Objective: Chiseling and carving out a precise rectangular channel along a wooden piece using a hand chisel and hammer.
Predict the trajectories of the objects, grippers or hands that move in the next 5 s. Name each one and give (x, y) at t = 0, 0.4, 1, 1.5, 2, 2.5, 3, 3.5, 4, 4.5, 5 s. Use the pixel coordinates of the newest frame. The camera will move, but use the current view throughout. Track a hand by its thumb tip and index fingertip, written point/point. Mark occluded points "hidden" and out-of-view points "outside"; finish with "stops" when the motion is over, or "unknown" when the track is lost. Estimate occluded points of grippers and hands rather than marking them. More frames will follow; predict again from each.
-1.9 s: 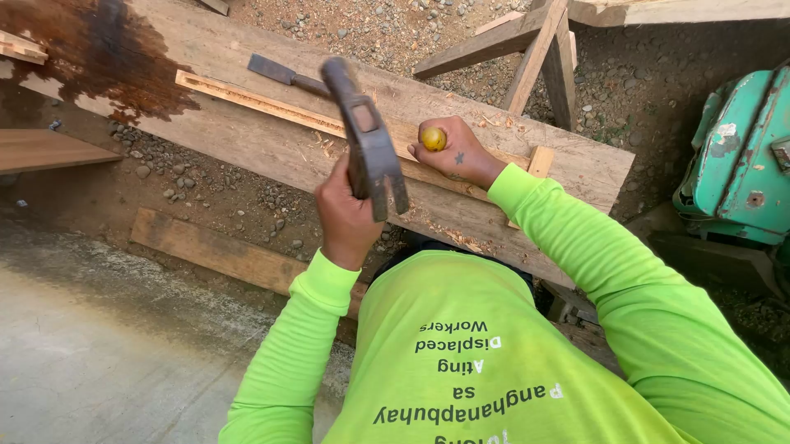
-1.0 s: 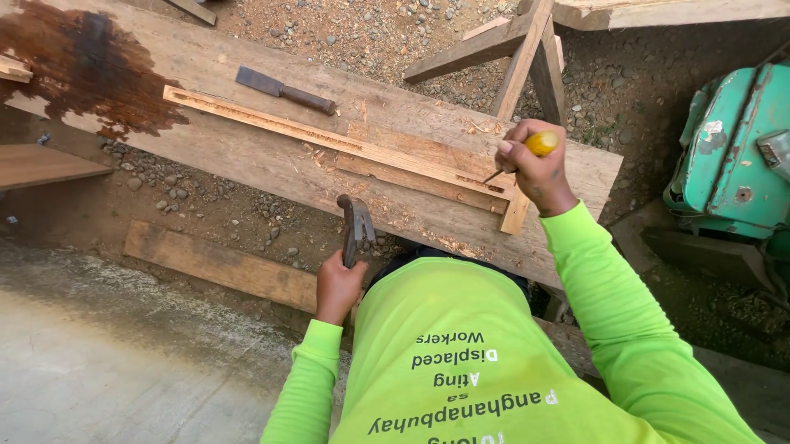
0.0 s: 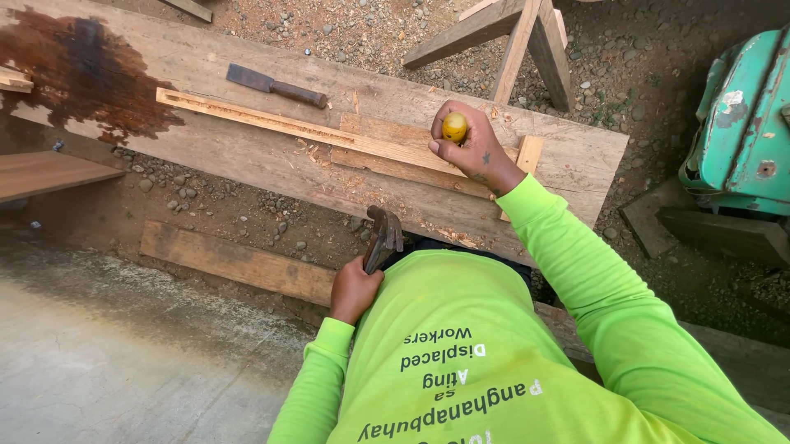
metal claw hammer: (381, 239) (385, 240) (385, 240) (385, 242) (376, 136) (343, 133) (359, 132) (374, 135) (397, 153) (343, 217) (363, 240)
yellow-handled chisel: (454, 131) (445, 130) (444, 129) (441, 130) (424, 136) (419, 137) (422, 136) (419, 137) (424, 138) (426, 143) (442, 128)
left hand: (380, 272)/(373, 271) (381, 272)/(374, 271) (381, 272)/(374, 268) (380, 272)/(374, 270) (379, 178)/(368, 180) (371, 172)/(362, 171) (380, 176)/(370, 170) (381, 183)/(372, 179) (387, 203)/(377, 202) (357, 247)/(352, 246) (370, 272)/(365, 274)
right hand: (432, 142)/(442, 141) (416, 140)/(436, 124) (411, 132)/(433, 137) (409, 136)/(431, 139) (401, 146)/(419, 143) (397, 149)/(413, 145) (402, 156)/(405, 148) (400, 158)/(397, 144) (399, 161)/(402, 146) (399, 164)/(412, 156) (411, 137)/(432, 142)

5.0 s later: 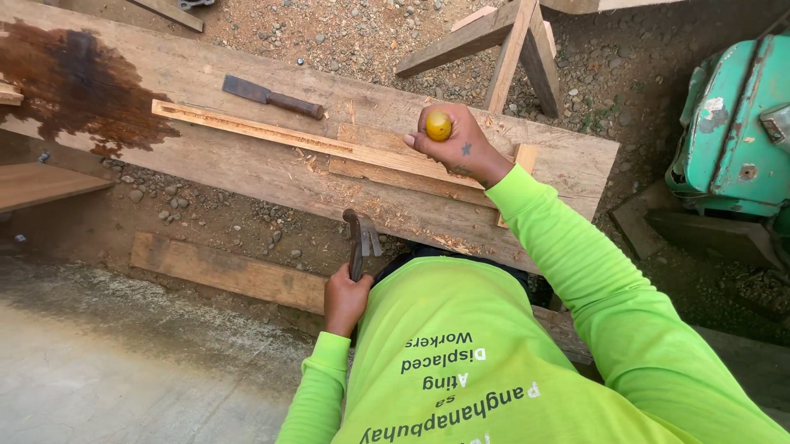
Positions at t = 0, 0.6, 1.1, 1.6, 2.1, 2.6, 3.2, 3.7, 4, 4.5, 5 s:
metal claw hammer: (359, 243) (362, 246) (365, 246) (367, 246) (359, 178) (400, 142) (399, 147) (399, 145) (385, 136) (393, 148) (336, 218)
yellow-handled chisel: (438, 130) (428, 133) (425, 135) (423, 139) (419, 146) (416, 149) (413, 153) (413, 150) (423, 144) (460, 143) (501, 141)
left hand: (367, 275)/(362, 277) (370, 277)/(365, 274) (372, 278)/(366, 274) (374, 279)/(367, 275) (365, 220)/(359, 212) (385, 192)/(374, 191) (381, 191)/(371, 192) (382, 186)/(372, 187) (381, 189)/(372, 187) (380, 196)/(369, 199) (347, 252)/(343, 253)
right hand: (408, 139)/(429, 144) (399, 143)/(420, 147) (398, 146)/(419, 150) (395, 151)/(418, 152) (392, 158)/(413, 159) (403, 159)/(401, 148) (399, 162)/(401, 154) (396, 164)/(400, 156) (394, 162)/(394, 152) (400, 159)/(402, 152) (474, 152)/(495, 151)

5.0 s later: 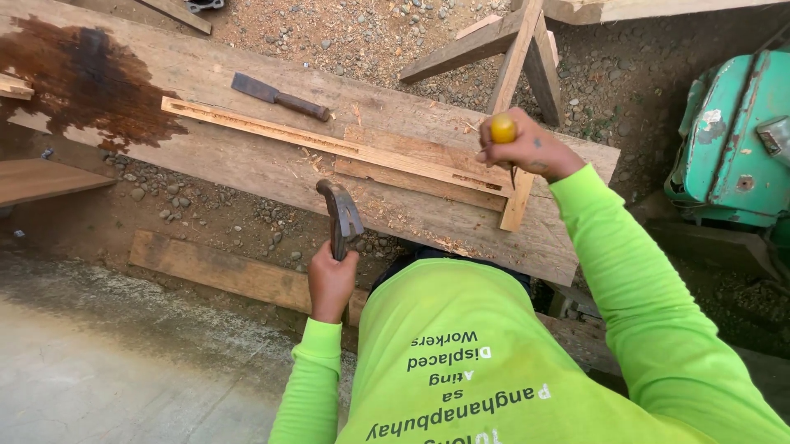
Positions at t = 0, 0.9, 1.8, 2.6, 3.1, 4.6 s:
metal claw hammer: (341, 220) (362, 249) (365, 229) (377, 138) (402, 148) (350, 244)
yellow-handled chisel: (506, 143) (429, 137) (425, 140) (421, 145) hidden (391, 142)
left hand: (351, 253)/(347, 254) (369, 281)/(363, 278) (371, 264)/(365, 259) (371, 191)/(366, 192) (383, 197)/(373, 196) (361, 276)/(357, 279)
right hand: (479, 154)/(500, 153) (404, 147)/(425, 149) (403, 151)/(424, 152) (399, 163)/(403, 159) (404, 164)/(406, 156) (377, 155)/(394, 158)

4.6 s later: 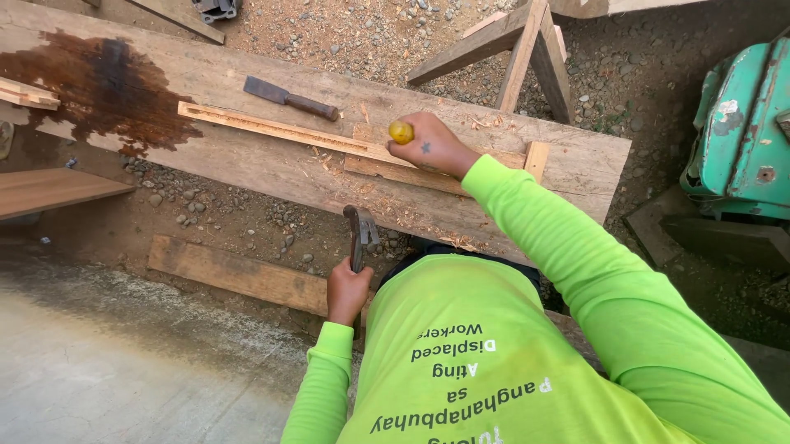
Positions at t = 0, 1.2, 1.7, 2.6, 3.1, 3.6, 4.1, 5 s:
metal claw hammer: (358, 237) (371, 244) (370, 247) (361, 168) (425, 136) (391, 112) (365, 104) (369, 150)
yellow-handled chisel: (404, 134) (449, 125) (446, 128) (435, 136) (435, 143) (436, 136) (432, 137) (398, 130)
left hand: (368, 269)/(364, 272) (377, 276)/(371, 272) (375, 278)/(370, 278) (366, 211)/(362, 206) (407, 183)/(397, 183) (393, 165)/(388, 165) (387, 144)/(382, 150) (382, 193)/(375, 197)
right hand: (389, 147)/(406, 151) (423, 134)/(441, 140) (420, 137)/(438, 142) (410, 145)/(432, 148) (417, 152)/(419, 140) (412, 147)/(424, 141) (411, 151)/(428, 153) (382, 147)/(395, 149)

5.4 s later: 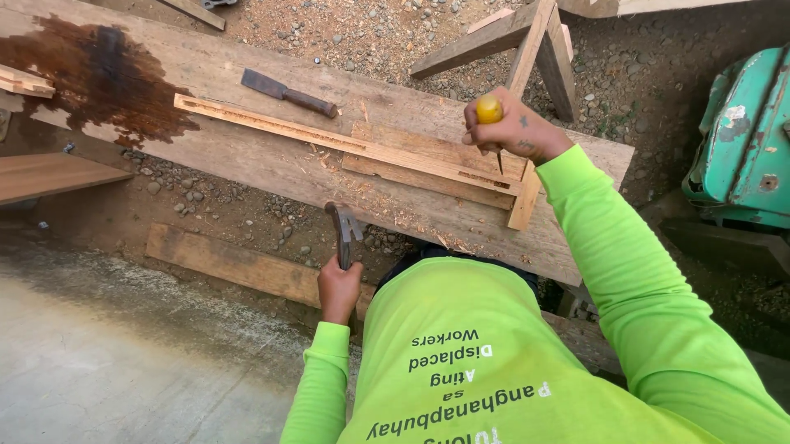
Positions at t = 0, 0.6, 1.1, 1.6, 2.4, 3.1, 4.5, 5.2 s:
metal claw hammer: (344, 234) (374, 249) (366, 253) (367, 247) (388, 121) (401, 143) (366, 211) (360, 241)
yellow-handled chisel: (492, 127) (444, 133) (423, 131) (408, 126) (423, 140) hidden (496, 160) (387, 162)
left hand: (356, 264)/(352, 269) (379, 282)/(372, 279) (372, 283)/(368, 285) (373, 282)/(369, 280) (381, 170)/(378, 164) (387, 178)/(381, 179) (370, 246)/(365, 244) (369, 274)/(364, 278)
right hand: (464, 138)/(486, 139) (418, 146)/(438, 150) (400, 143)/(421, 146) (386, 144)/(408, 144) (402, 157)/(411, 145) (401, 161)/(405, 156) (478, 180)/(494, 175) (373, 169)/(386, 166)

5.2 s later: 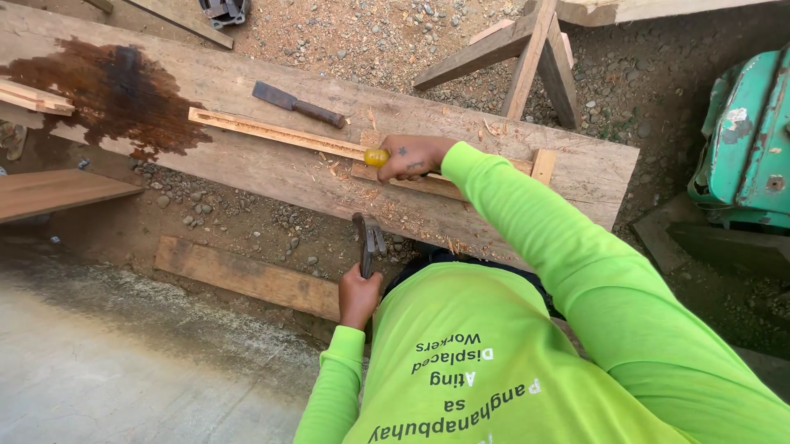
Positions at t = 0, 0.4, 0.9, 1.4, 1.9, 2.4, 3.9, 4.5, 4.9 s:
metal claw hammer: (368, 243) (372, 256) (381, 249) (381, 251) (382, 253) (383, 252) (411, 159) (369, 141) (360, 127)
yellow-handled chisel: (394, 163) (467, 128) (451, 135) (443, 137) (442, 137) (441, 139) (437, 145) (425, 145) (423, 142)
left hand: (377, 275)/(372, 279) (378, 284)/(373, 287) (387, 282)/(381, 279) (386, 283)/(381, 281) (387, 283)/(382, 282) (388, 283)/(381, 282) (405, 201)/(397, 199) (388, 179)/(383, 172) (387, 169)/(381, 167)
right hand: (379, 171)/(393, 167) (437, 136)/(456, 146) (424, 144)/(445, 150) (419, 148)/(441, 153) (419, 149)/(441, 151) (418, 150)/(440, 153) (412, 166)/(418, 159) (409, 161)/(423, 158) (406, 157)/(423, 155)

